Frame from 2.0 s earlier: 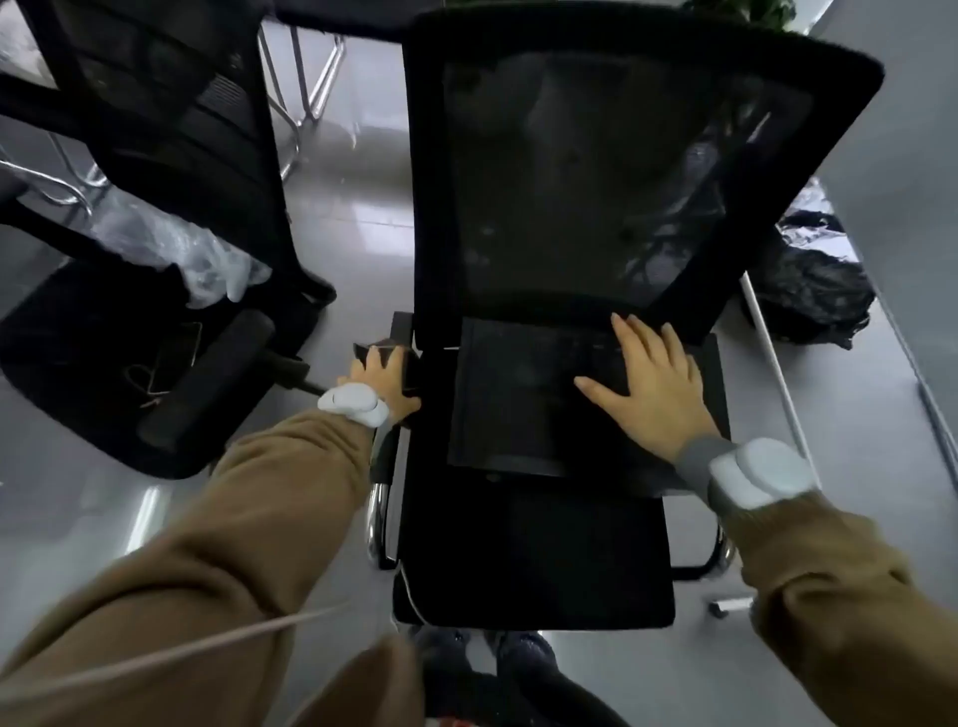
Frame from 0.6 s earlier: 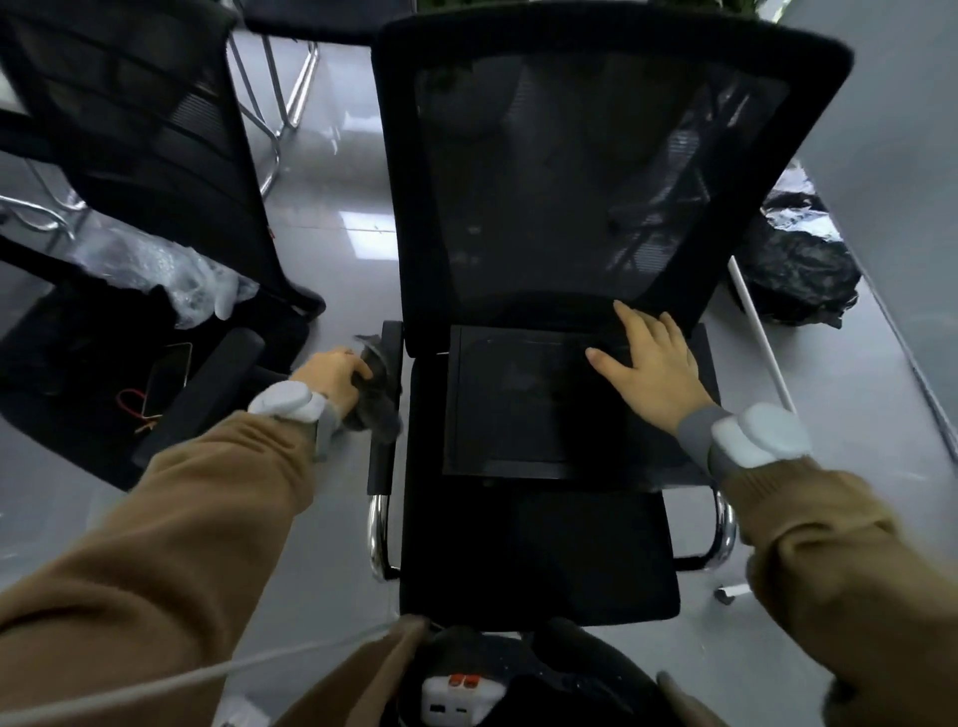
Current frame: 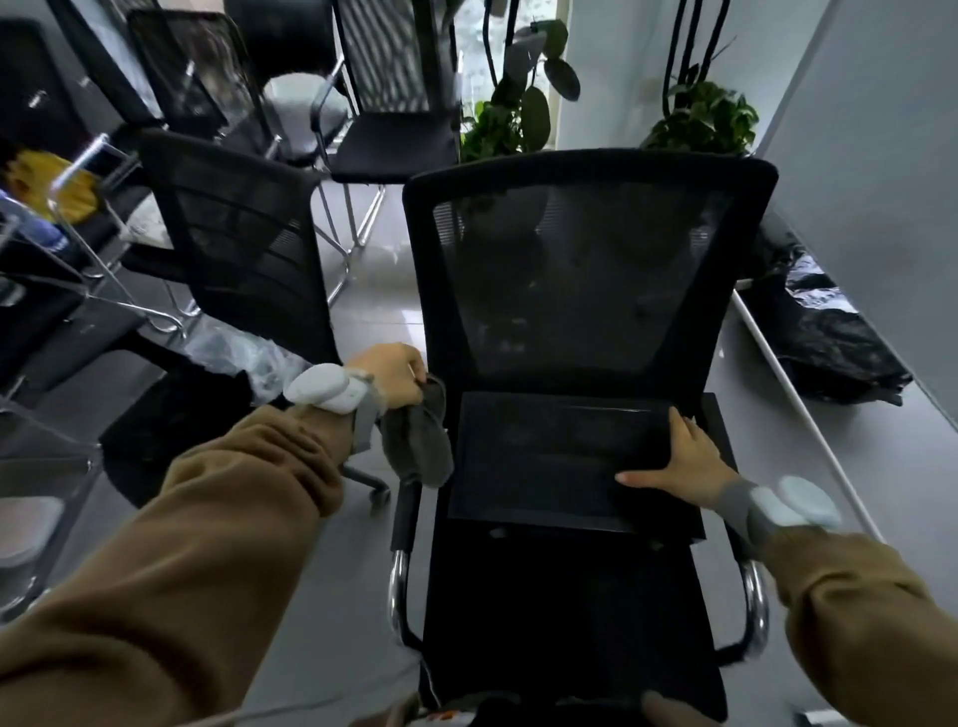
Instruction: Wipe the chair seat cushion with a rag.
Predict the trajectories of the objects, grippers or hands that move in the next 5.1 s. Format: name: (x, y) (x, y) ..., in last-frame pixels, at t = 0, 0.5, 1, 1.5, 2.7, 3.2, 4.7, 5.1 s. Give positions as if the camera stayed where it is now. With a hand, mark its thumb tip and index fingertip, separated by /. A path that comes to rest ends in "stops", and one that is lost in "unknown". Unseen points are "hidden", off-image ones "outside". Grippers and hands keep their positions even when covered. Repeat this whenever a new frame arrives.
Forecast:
dark grey rag: (418, 433) (475, 425) (490, 423) (467, 388) (482, 406) (472, 448) (489, 421) (474, 495)
left hand: (413, 391)/(423, 387) (467, 379)/(454, 355) (504, 412)/(488, 378) (466, 379)/(466, 358) (480, 401)/(492, 373) (465, 434)/(483, 411) (495, 409)/(482, 389) (479, 502)/(479, 467)
right hand: (611, 478)/(667, 406) (628, 522)/(665, 440) (619, 531)/(688, 438) (624, 533)/(687, 433) (622, 530)/(680, 430) (623, 530)/(679, 433) (624, 530)/(688, 432) (623, 530)/(689, 434)

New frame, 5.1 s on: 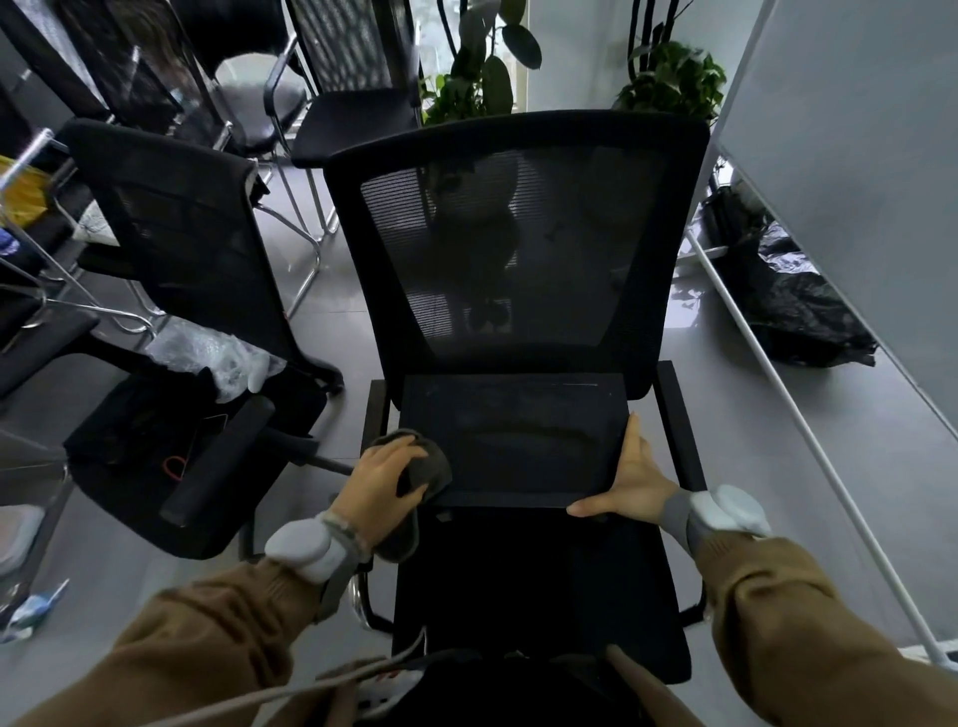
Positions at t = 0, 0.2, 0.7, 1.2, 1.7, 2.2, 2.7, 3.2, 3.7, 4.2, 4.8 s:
dark grey rag: (415, 483) (414, 487) (433, 404) (432, 425) (421, 500) (439, 406) (448, 406) (432, 501) (446, 445) (466, 385) (455, 491)
left hand: (419, 489)/(421, 454) (421, 490)/(425, 460) (434, 398)/(431, 378) (440, 419)/(439, 396) (425, 500)/(436, 473) (445, 385)/(440, 398) (456, 394)/(456, 378) (445, 502)/(462, 479) (458, 439)/(466, 415) (473, 371)/(472, 357) (473, 487)/(480, 463)

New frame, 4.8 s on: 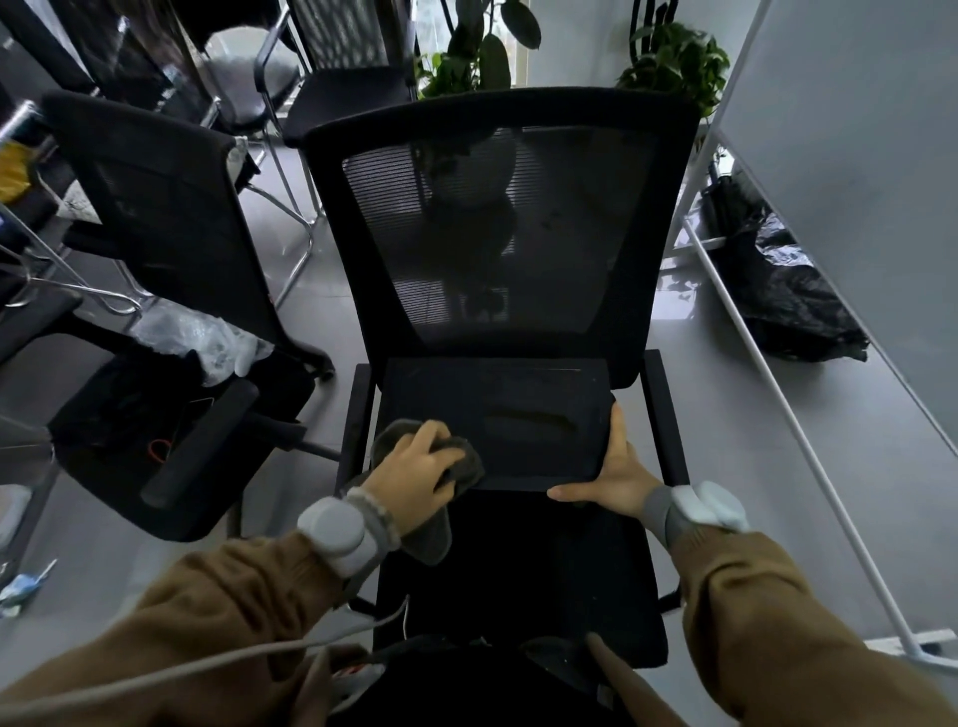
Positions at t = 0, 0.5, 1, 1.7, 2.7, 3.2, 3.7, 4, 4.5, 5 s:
dark grey rag: (433, 480) (440, 473) (465, 366) (462, 446) (478, 367) (477, 390) (454, 493) (460, 471) (490, 360) (482, 398)
left hand: (450, 477)/(459, 452) (455, 462)/(462, 441) (474, 354)/(473, 345) (480, 445)/(489, 421) (488, 353)/(490, 338) (489, 376)/(493, 356) (473, 505)/(488, 480) (479, 467)/(490, 450) (492, 344)/(499, 335) (497, 390)/(505, 371)

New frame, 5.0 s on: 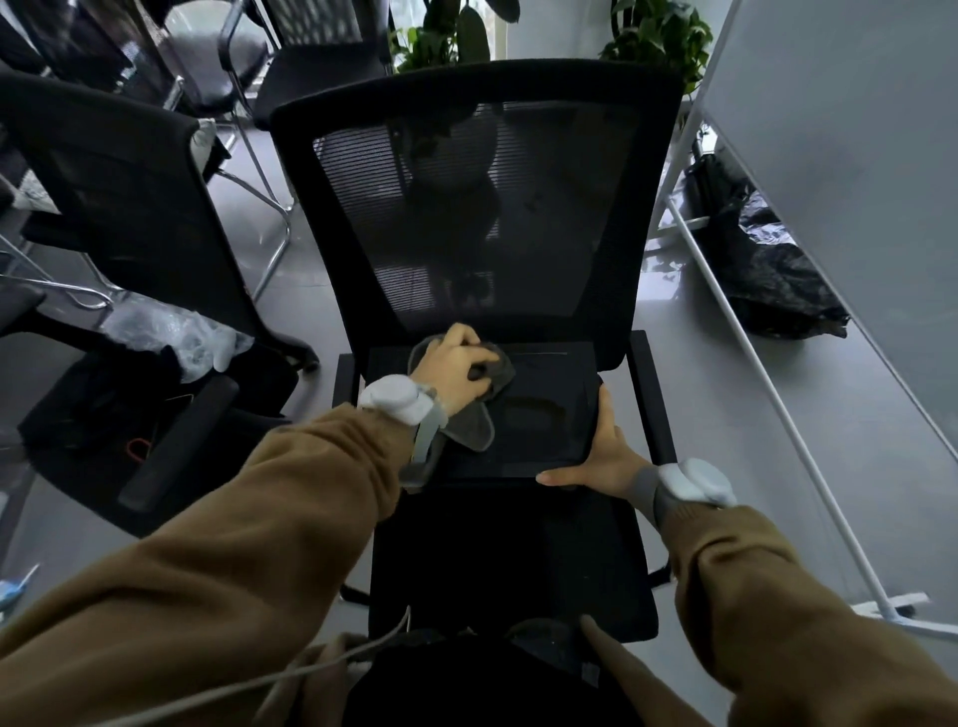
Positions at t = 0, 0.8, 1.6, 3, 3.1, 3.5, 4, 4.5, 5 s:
dark grey rag: (469, 388) (457, 448) (484, 367) (489, 375) (499, 361) (497, 363) (482, 453) (478, 427) (503, 355)
left hand: (483, 379)/(491, 360) (477, 448)/(492, 429) (495, 355)/(497, 332) (504, 371)/(518, 351) (506, 353)/(519, 337) (505, 353)/(514, 331) (498, 466)/(521, 440) (493, 432)/(517, 409) (503, 342)/(521, 328)

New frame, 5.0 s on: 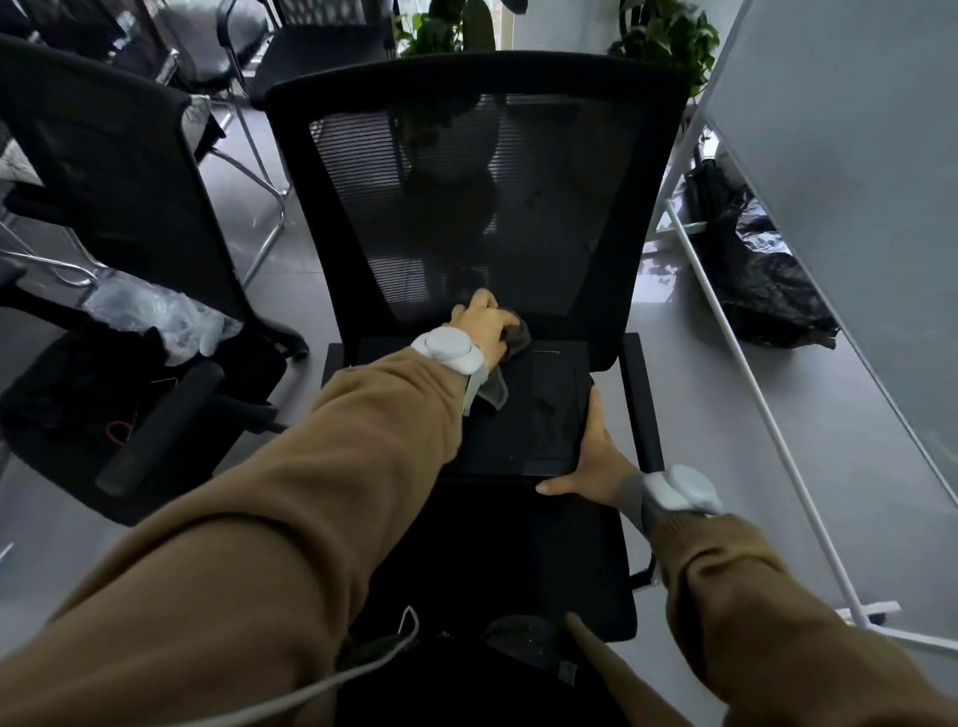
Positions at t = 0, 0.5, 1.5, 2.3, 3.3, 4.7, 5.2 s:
dark grey rag: (495, 352) (489, 393) (492, 385) (488, 382) (495, 392) (492, 470) (515, 381)
left hand: (496, 340)/(514, 326) (511, 398)/(520, 373) (505, 388)/(525, 372) (508, 385)/(521, 364) (511, 397)/(532, 379) (509, 485)/(538, 466) (531, 383)/(551, 369)

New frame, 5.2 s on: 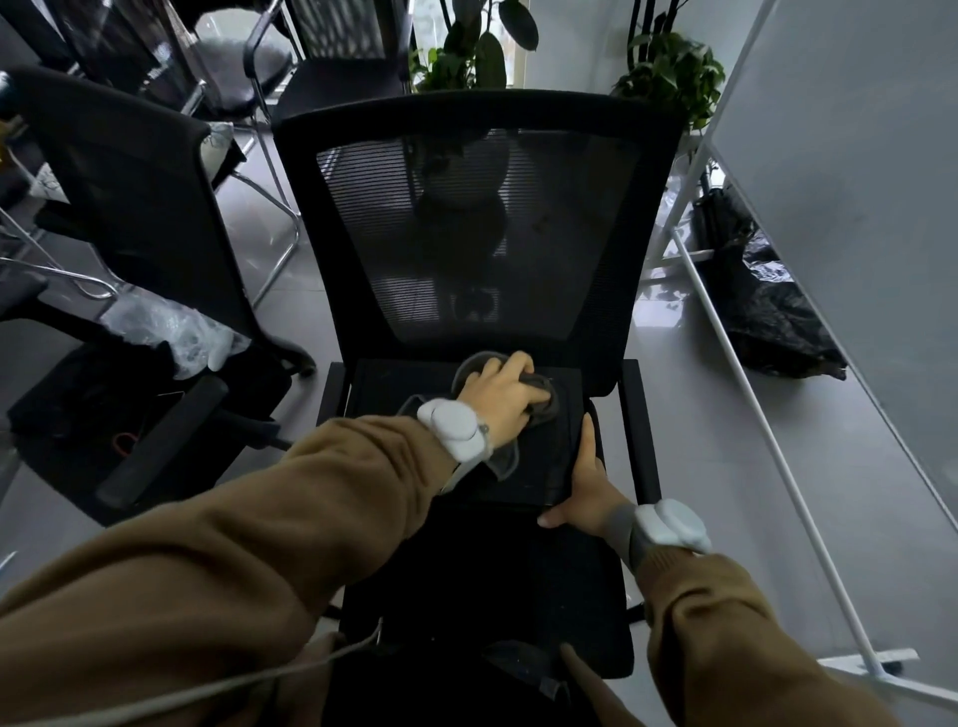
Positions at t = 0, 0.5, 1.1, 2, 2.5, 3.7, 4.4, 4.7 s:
dark grey rag: (507, 408) (521, 381) (491, 468) (528, 379) (516, 408) (533, 387) (525, 463) (517, 480)
left hand: (523, 410)/(544, 397) (532, 373)/(547, 361) (511, 482)/(540, 466) (531, 372)/(545, 363) (536, 414)/(548, 389) (541, 377)/(556, 360) (542, 474)/(567, 449) (531, 491)/(568, 475)
right hand: (539, 522)/(590, 414) (540, 523)/(590, 412) (540, 522)/(590, 411) (557, 502)/(570, 454) (554, 511)/(569, 462) (558, 510)/(572, 469) stops

